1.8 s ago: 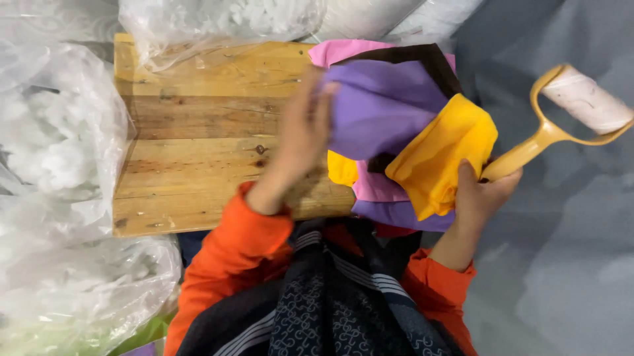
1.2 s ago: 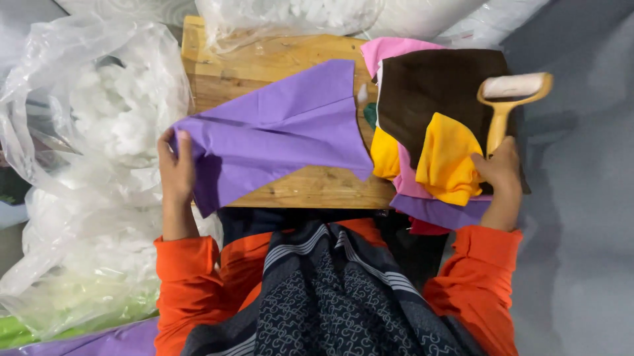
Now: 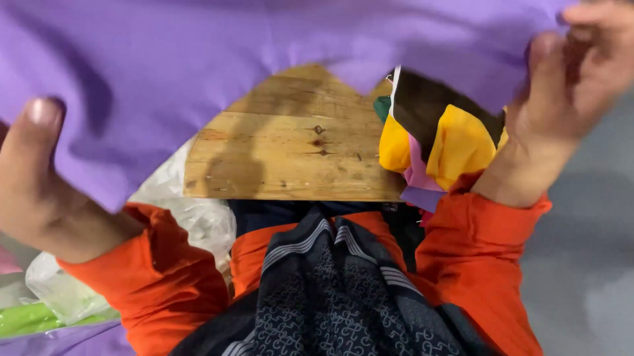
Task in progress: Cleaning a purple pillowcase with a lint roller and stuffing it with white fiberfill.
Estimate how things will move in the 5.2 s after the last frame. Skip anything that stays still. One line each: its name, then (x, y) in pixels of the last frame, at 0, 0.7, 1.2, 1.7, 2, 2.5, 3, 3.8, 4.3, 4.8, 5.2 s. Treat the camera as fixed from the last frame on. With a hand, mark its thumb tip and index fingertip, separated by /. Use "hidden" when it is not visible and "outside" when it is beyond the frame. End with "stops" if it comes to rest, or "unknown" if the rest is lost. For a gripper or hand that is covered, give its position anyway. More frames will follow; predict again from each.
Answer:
purple pillowcase: (258, 44) (295, 124) (288, 120) (289, 112) (293, 111) (293, 109) (293, 109) (293, 109) (287, 106) (289, 109) (288, 112)
lint roller with yellow handle: hidden (492, 94) (492, 94) (492, 94) (492, 94) (492, 94) (517, 116) (210, 83) (206, 80) (321, 166) (278, 67)
left hand: (54, 104)/(9, 64) (287, 146)/(275, 111) (306, 126)/(295, 97) (314, 118)/(301, 87) (301, 90)/(288, 63) (281, 118)/(269, 87) (284, 171)/(272, 140) (231, 149)/(172, 119) (192, 141)/(156, 125) (203, 145)/(192, 134) (304, 182)/(304, 166)
right hand: (536, 38)/(558, 25) (369, 88)/(367, 69) (358, 78)/(356, 73) outside (318, 70)/(324, 47) (464, 78)/(467, 64) (517, 142)/(524, 127) (231, 102)/(219, 82) (226, 99)/(215, 78) (337, 175)/(327, 158) (290, 85)/(288, 62)

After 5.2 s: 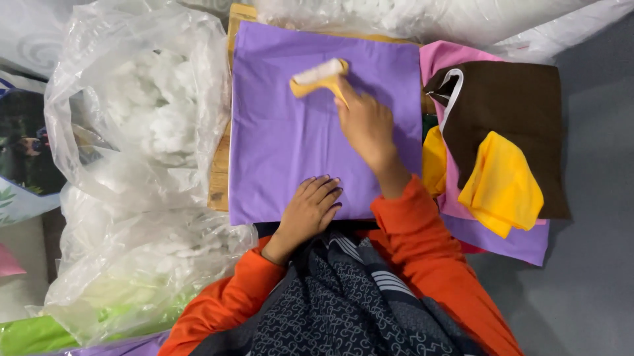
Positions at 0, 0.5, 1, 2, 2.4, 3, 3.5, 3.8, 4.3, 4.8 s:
purple pillowcase: (325, 127) (325, 127) (325, 127) (325, 127) (325, 127) (325, 127) (327, 130) (329, 125) (324, 135) (374, 217)
lint roller with yellow handle: (328, 84) (384, 187) (401, 99) (417, 96) (416, 109) (380, 132) (379, 125) (413, 193) (410, 188) outside
left hand: (342, 207)/(342, 190) (354, 227)/(343, 185) (344, 227)/(347, 170) (344, 227)/(348, 185) (331, 219)/(349, 188) (310, 233)/(308, 198) (258, 219)/(264, 204) (246, 196)/(253, 193) (247, 194)/(260, 197) (192, 250)/(170, 248)
right hand: (339, 104)/(339, 79) (397, 210)/(392, 185) (399, 111)/(400, 92) (415, 109)/(421, 92) (415, 129)/(421, 109) (381, 149)/(381, 127) (382, 150)/(385, 123) (425, 223)/(426, 194) (409, 211)/(420, 204) outside

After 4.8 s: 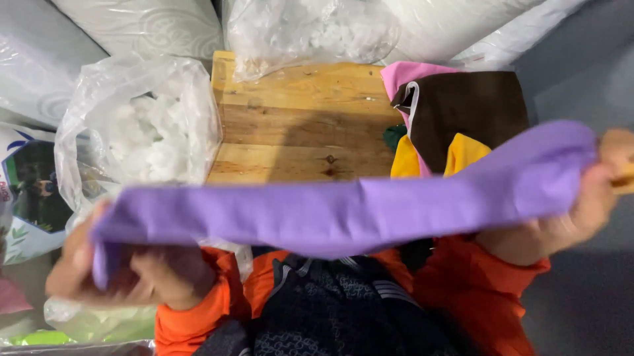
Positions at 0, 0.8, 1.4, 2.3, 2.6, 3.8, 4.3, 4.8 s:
purple pillowcase: (337, 210) (304, 149) stops
lint roller with yellow handle: (623, 178) (349, 152) (279, 113) (268, 106) (350, 181) (388, 190) (255, 132) (350, 199)
left hand: (155, 225)/(133, 219) (242, 138)/(226, 121) (241, 138)/(227, 140) (222, 138)/(219, 119) (219, 137)/(215, 119) (217, 135)/(218, 118) (214, 135)/(215, 118) (213, 139)/(215, 123)
right hand: (572, 175)/(573, 179) (358, 167)/(361, 140) (292, 127)/(281, 118) (285, 121)/(274, 112) (362, 188)/(351, 181) (399, 196)/(387, 187) (268, 146)/(259, 138) (361, 208)/(351, 200)

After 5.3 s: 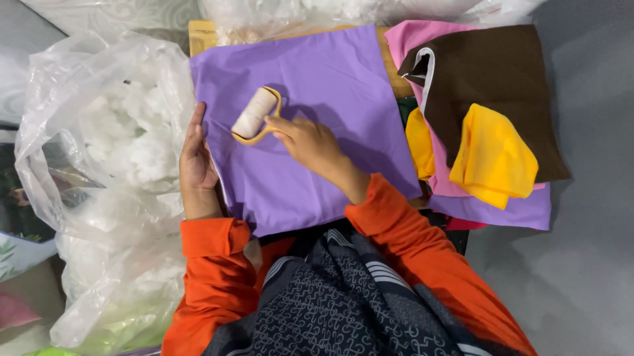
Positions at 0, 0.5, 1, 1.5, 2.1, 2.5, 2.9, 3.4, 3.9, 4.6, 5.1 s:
purple pillowcase: (302, 129) (303, 124) (304, 127) (309, 127) (325, 144) (328, 175) (340, 174) (344, 180) (341, 178) (318, 202) (327, 218)
lint roller with yellow handle: (266, 123) (377, 175) (301, 94) (445, 137) (472, 111) stops
left hand: (200, 130)/(199, 108) (201, 129)/(199, 108) (206, 131)/(200, 108) (207, 135)/(191, 116) (310, 189)/(296, 176) (333, 223)/(326, 196) (325, 217)/(310, 173) (325, 200)/(305, 170) (287, 193)/(275, 177) (211, 214)/(206, 201) (258, 240)/(258, 247)
right hand: (280, 137)/(269, 124) (386, 185)/(374, 171) (314, 108)/(302, 96) (460, 158)/(455, 137) (331, 230)/(347, 200) (335, 227)/(340, 230) (361, 210)/(363, 215) (349, 223)/(348, 226) (405, 194)/(397, 197) (454, 165)/(445, 165) (414, 197)/(403, 194)

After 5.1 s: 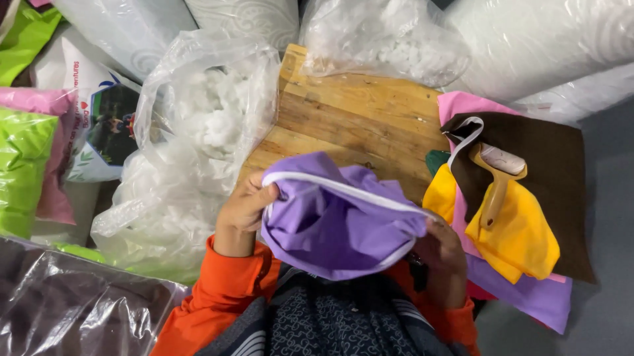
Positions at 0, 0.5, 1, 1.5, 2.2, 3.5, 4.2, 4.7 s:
purple pillowcase: (342, 213) (327, 184) (346, 176) (361, 163) (351, 174) (339, 164) (348, 184) (351, 160)
left hand: (283, 198)/(281, 205) (243, 163)/(233, 127) (256, 155)/(240, 96) (221, 109)/(229, 63) (259, 131)/(264, 131) (244, 137)/(278, 124) (271, 132)/(278, 101) (290, 153)/(295, 142)
right hand: (424, 231)/(415, 224) (434, 231)/(414, 193) (429, 200)/(439, 179) (488, 159)/(488, 154) (451, 178)/(440, 179) (438, 182)/(413, 162) (466, 161)/(453, 141) (415, 172)/(422, 167)

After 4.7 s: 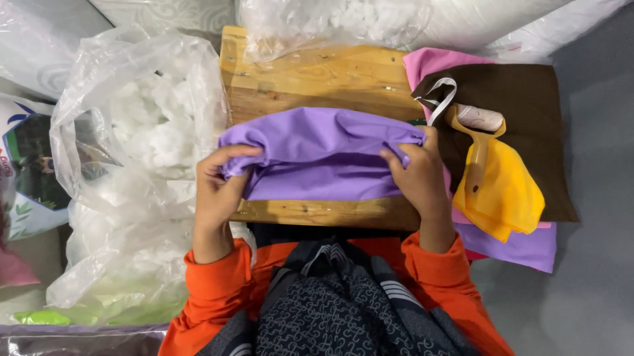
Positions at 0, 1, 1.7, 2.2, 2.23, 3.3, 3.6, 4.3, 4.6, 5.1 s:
purple pillowcase: (322, 153) (315, 151) (322, 143) stops
handful of white fiberfill: hidden hidden hidden hidden hidden (317, 23) outside (322, 138) (325, 138) (327, 131)
left hand: (252, 169)/(254, 157) (261, 163)/(261, 126) (303, 171)/(299, 129) (312, 67)/(314, 46) (315, 53)/(317, 33) (278, 19)/(285, 18) outside (291, 144)/(296, 119) (305, 140)/(308, 119) (325, 119)/(322, 85)
right hand: (392, 158)/(399, 151) (345, 173)/(344, 137) (343, 175)/(342, 121) (360, 90)/(356, 73) (368, 66)/(363, 52) (343, 32)/(330, 16) outside (338, 158)/(322, 139) (346, 155)/(324, 129) (320, 160)/(314, 148)

